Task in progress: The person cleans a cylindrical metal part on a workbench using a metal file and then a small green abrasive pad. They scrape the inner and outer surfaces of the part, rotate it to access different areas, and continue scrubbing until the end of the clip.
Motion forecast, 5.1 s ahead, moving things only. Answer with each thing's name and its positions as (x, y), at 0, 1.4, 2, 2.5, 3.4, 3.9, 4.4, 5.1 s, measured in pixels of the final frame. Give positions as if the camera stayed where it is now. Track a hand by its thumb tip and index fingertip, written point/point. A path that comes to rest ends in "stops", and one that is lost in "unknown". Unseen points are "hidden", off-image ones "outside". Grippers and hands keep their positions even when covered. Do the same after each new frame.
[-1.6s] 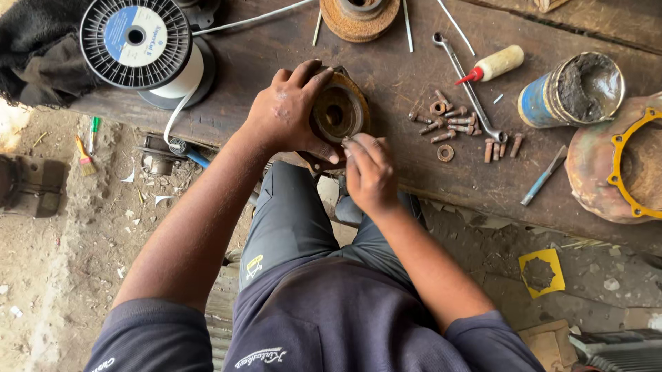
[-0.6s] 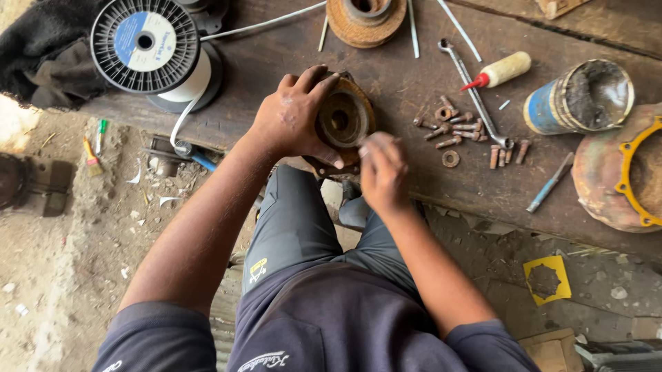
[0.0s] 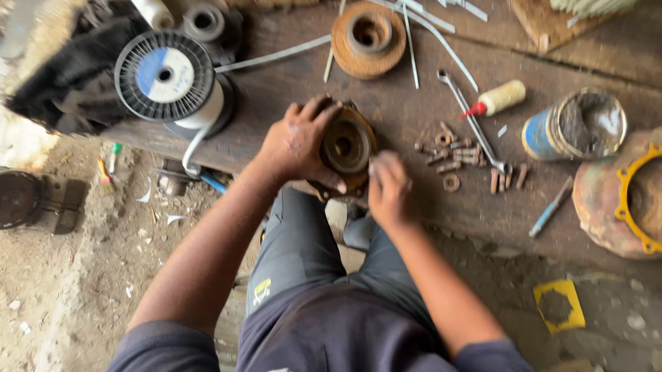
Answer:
rusty round pump part with bolt-hole flange: (343, 148) (341, 148) (342, 146) (341, 141) (341, 141) (336, 139) (340, 173) (325, 158)
small greenish abrasive pad: hidden (368, 154) (365, 156) (380, 144) (397, 162) (405, 171) (397, 179) (367, 154)
left hand: (337, 193)/(336, 103) (339, 189)/(336, 104) (339, 186)/(338, 99) (357, 154)/(321, 63) outside/(466, 344) (331, 166)/(334, 158) (311, 165)/(323, 170) (278, 132)/(288, 138)
right hand: (373, 170)/(372, 164) (369, 161)/(368, 156) (369, 154)/(367, 146) (381, 139)/(380, 134) (408, 174)/(407, 170) (406, 175)/(405, 171) (398, 187)/(399, 181) (368, 164)/(367, 159)

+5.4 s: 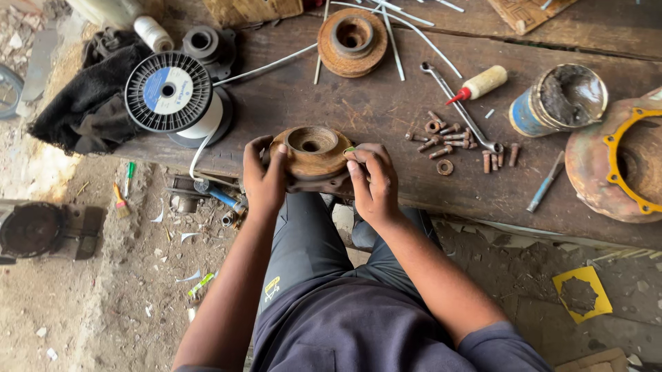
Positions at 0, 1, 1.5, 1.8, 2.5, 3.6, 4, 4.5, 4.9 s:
rusty round pump part with bolt-hole flange: (312, 157) (328, 149) (332, 148) (339, 150) (344, 150) stops
small greenish abrasive pad: (350, 151) (374, 102) (367, 153) (382, 146) (376, 160) hidden hidden hidden hidden
left hand: (280, 148)/(269, 138) (343, 183)/(301, 160) (344, 182)/(310, 117) (366, 185)/(308, 127) (358, 203)/(320, 118) (357, 197)/(319, 115) stops
right hand: (352, 161)/(350, 156) (377, 112)/(373, 107) (371, 162)/(368, 153) (383, 152)/(380, 145) (379, 169)/(374, 160) (365, 168)/(363, 163) (360, 169)/(359, 162) (361, 179)/(357, 169) (364, 171)/(364, 166)

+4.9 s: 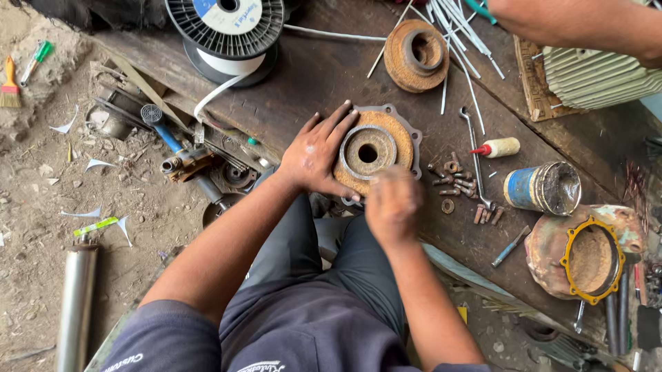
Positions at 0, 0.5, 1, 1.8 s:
right hand: (376, 181)/(377, 176) (390, 179)/(392, 170) (404, 176)/(405, 167) (395, 179)/(395, 171)

